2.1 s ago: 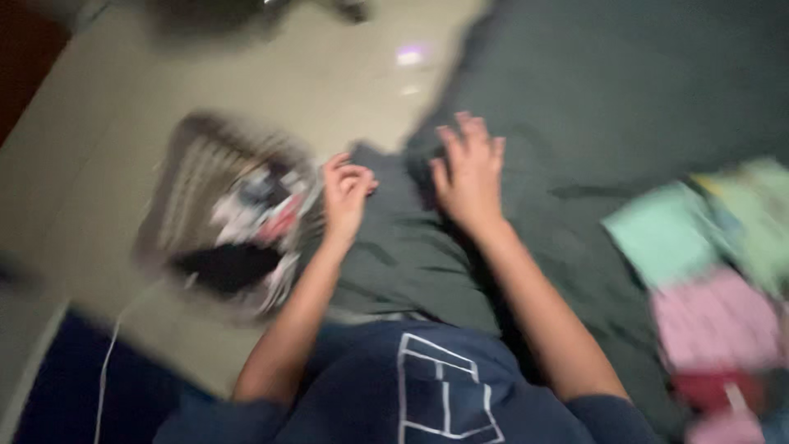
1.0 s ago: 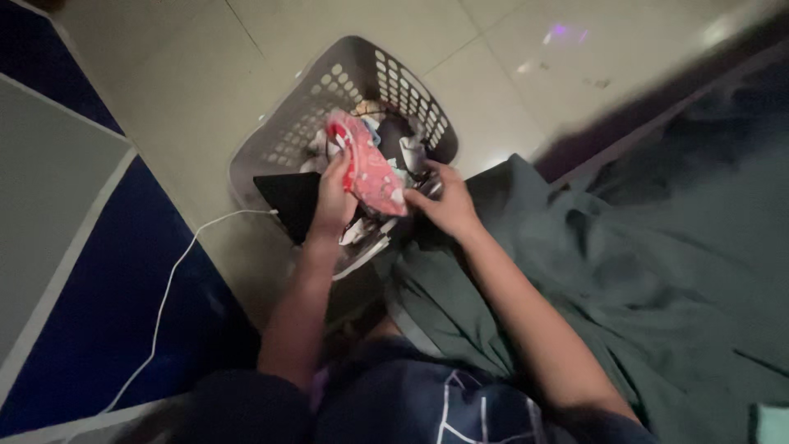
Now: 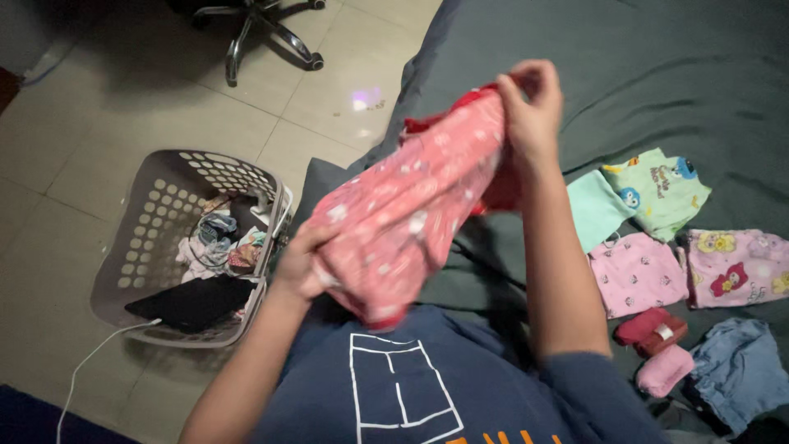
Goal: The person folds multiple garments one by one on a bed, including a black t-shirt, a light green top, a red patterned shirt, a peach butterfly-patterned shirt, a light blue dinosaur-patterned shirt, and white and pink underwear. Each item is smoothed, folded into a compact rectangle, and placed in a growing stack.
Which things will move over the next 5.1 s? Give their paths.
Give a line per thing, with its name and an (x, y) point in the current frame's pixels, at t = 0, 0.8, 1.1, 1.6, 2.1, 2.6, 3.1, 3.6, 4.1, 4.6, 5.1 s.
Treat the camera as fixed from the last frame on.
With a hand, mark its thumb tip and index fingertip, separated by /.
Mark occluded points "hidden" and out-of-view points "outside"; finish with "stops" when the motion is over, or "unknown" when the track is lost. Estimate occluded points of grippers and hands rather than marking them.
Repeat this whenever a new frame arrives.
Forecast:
red Santa-patterned shirt: (413, 203) (417, 202) (425, 208) (432, 199) (433, 212) (446, 226) (475, 179) (418, 202) (433, 203) (381, 219) (375, 219)
left hand: (336, 230)/(353, 203) (415, 273)/(414, 256) (401, 237)/(401, 226) (433, 232)/(432, 237) (401, 197)/(417, 207) (481, 287)/(491, 283) (460, 287)/(452, 287) (344, 165)/(355, 159) (419, 224)/(423, 212) (240, 133)/(238, 135) (290, 177)/(294, 162)
right hand: (505, 80)/(516, 72) (438, 262)/(439, 256) (451, 263)/(450, 251) (429, 276)/(432, 258) (439, 278)/(430, 265) (420, 223)/(409, 214) (455, 165)/(442, 157) (500, 168)/(496, 153) (530, 167)/(525, 151) (481, 237)/(468, 225) (423, 214)/(437, 195)

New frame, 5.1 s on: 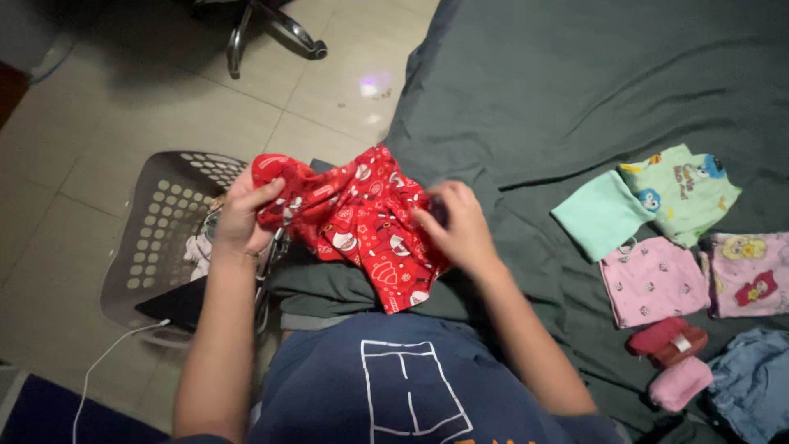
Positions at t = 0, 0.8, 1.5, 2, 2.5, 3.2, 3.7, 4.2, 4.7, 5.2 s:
red Santa-patterned shirt: (367, 220) (415, 177) (400, 170) (396, 171) (374, 96) (393, 215) (403, 233) stops
left hand: (280, 177)/(284, 162) (404, 217)/(387, 171) (312, 167)/(313, 152) (302, 161)/(302, 150) (241, 132)/(239, 117) (280, 285)/(292, 271) (375, 184)/(372, 175) (443, 152)/(436, 146) (443, 153)/(443, 148) (447, 158)/(448, 151)
right hand: (418, 212)/(432, 193) (454, 232)/(458, 207) (496, 187)/(495, 178) (494, 142)/(501, 140) (542, 113)/(553, 103) (507, 285)/(513, 280) (472, 148)/(471, 148) (467, 149)/(468, 141) (498, 158)/(499, 150) (460, 164)/(459, 167)

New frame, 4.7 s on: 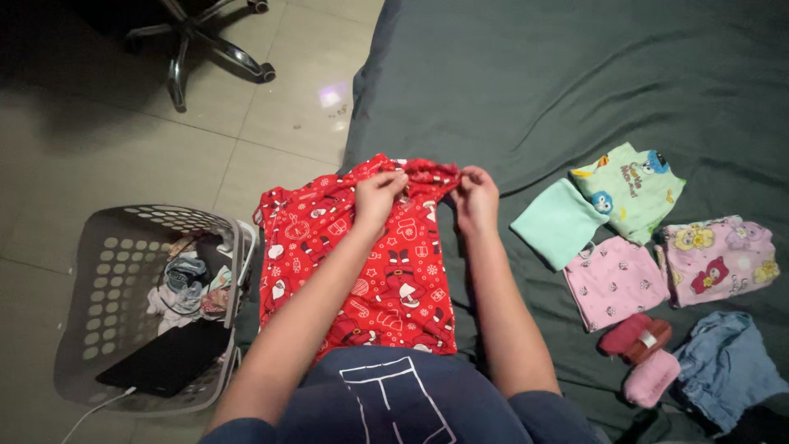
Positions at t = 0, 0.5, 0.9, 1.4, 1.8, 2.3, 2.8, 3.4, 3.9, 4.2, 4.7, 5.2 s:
red Santa-patterned shirt: (376, 261) (372, 261) (374, 261) (363, 247) (360, 244) (367, 255) (340, 214) (348, 253) (344, 257) (382, 215) (475, 105) (447, 156)
left hand: (405, 175)/(405, 169) (409, 180)/(410, 173) (413, 174)/(413, 162) (429, 194)/(422, 168) (427, 185)/(417, 158) (286, 244)/(277, 246) (209, 189)/(195, 174) (266, 317)/(263, 301) (229, 294)/(225, 282) (251, 179)/(248, 167) (343, 125)/(334, 118) (359, 155)/(345, 144)
right hand: (461, 174)/(462, 166) (424, 185)/(424, 187) (444, 180)/(439, 186) (469, 192)/(472, 169) (488, 182)/(495, 147) (433, 243)/(436, 245) (450, 160)/(461, 142) (436, 279)/(443, 269) (452, 262)/(457, 249) (506, 185)/(517, 175) (567, 165)/(578, 165) (511, 207)/(511, 202)

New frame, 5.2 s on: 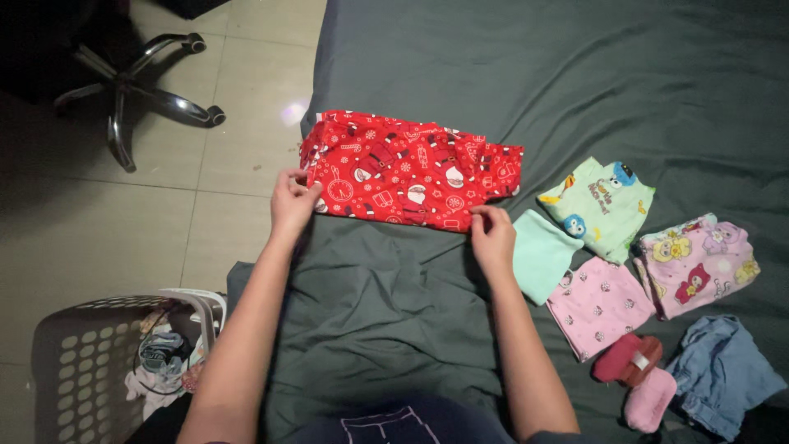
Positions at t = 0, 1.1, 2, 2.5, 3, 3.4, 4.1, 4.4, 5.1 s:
red Santa-patterned shirt: (407, 173) (418, 182) (418, 176) (398, 165) (405, 176) (399, 166) (367, 170) (366, 166) (642, 240)
left hand: (319, 185)/(304, 176) (331, 160)/(323, 155) (390, 180)/(372, 143) (411, 177)/(407, 155) (402, 192)/(385, 153) (431, 215)/(431, 186) (342, 142)/(353, 145) (355, 171)/(341, 164) (610, 235)/(606, 197)
right hand: (479, 214)/(478, 209) (354, 181)/(359, 156) (510, 182)/(525, 188) (446, 178)/(455, 161) (424, 168)/(444, 132) (458, 194)/(474, 185) (358, 175)/(369, 137) (365, 187)/(382, 152) (617, 287)/(650, 268)

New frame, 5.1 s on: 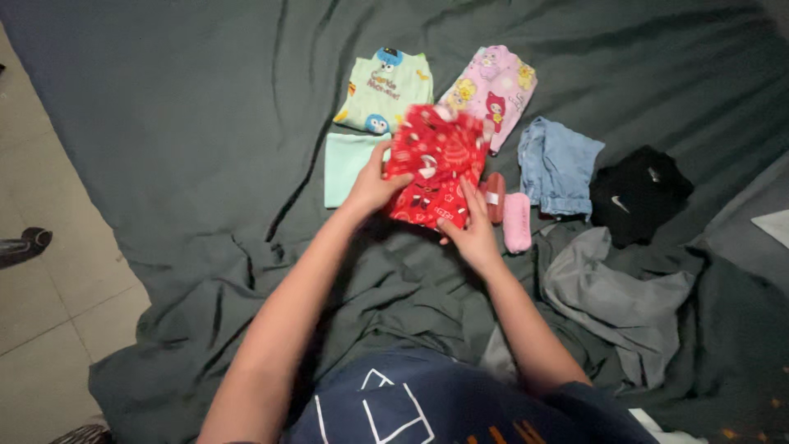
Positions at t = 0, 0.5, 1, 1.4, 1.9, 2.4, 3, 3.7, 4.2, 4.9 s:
red Santa-patterned shirt: (436, 166) (437, 181) (448, 189) stops
folded mint green top: (349, 168) (362, 172) (400, 25) (402, 58) stops
peach bow-patterned garment: hidden hidden hidden hidden outside outside outside (98, 412) (142, 418) (187, 415)
left hand: (411, 178)/(393, 147) (355, 180)/(343, 177) (390, 42)/(377, 37) (325, 128)/(309, 105) outside outside outside outside outside outside
right hand: (440, 217)/(454, 185) (395, 171)/(414, 136) (384, 165)/(414, 129) (382, 171)/(410, 136) (145, 359)/(123, 340) outside/(150, 434) outside (138, 256)/(139, 266) (276, 271)/(273, 247) (229, 401)/(243, 395)

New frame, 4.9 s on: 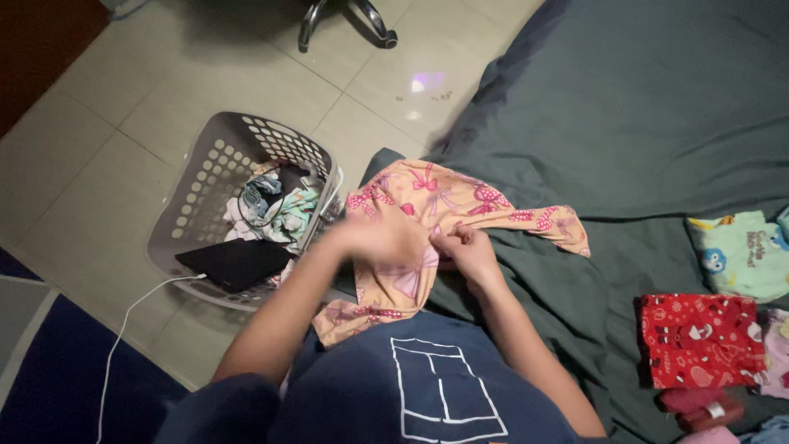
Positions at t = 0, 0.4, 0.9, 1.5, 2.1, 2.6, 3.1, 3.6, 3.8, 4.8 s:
peach bow-patterned garment: (425, 216) (418, 218) (414, 74) (382, 107) (458, 114) (464, 217) (484, 222) (469, 218) (464, 217) (453, 204)
left hand: (415, 253)/(405, 255) (385, 173)/(383, 182) (298, 70)/(307, 61) (323, 35)/outside (316, 55)/(319, 5) (356, 209)/(344, 185) (477, 189)/(473, 179) (472, 188)/(476, 164) (486, 237)/(490, 201) (401, 164)/(395, 155)
right hand: (433, 237)/(439, 244) (444, 223)/(443, 228) (486, 57)/(481, 57) (448, 101)/(445, 55) (588, 169)/(577, 164) (562, 244)/(560, 246) (589, 235)/(594, 235) (563, 222)/(576, 240) (553, 235)/(563, 241) (454, 231)/(464, 195)

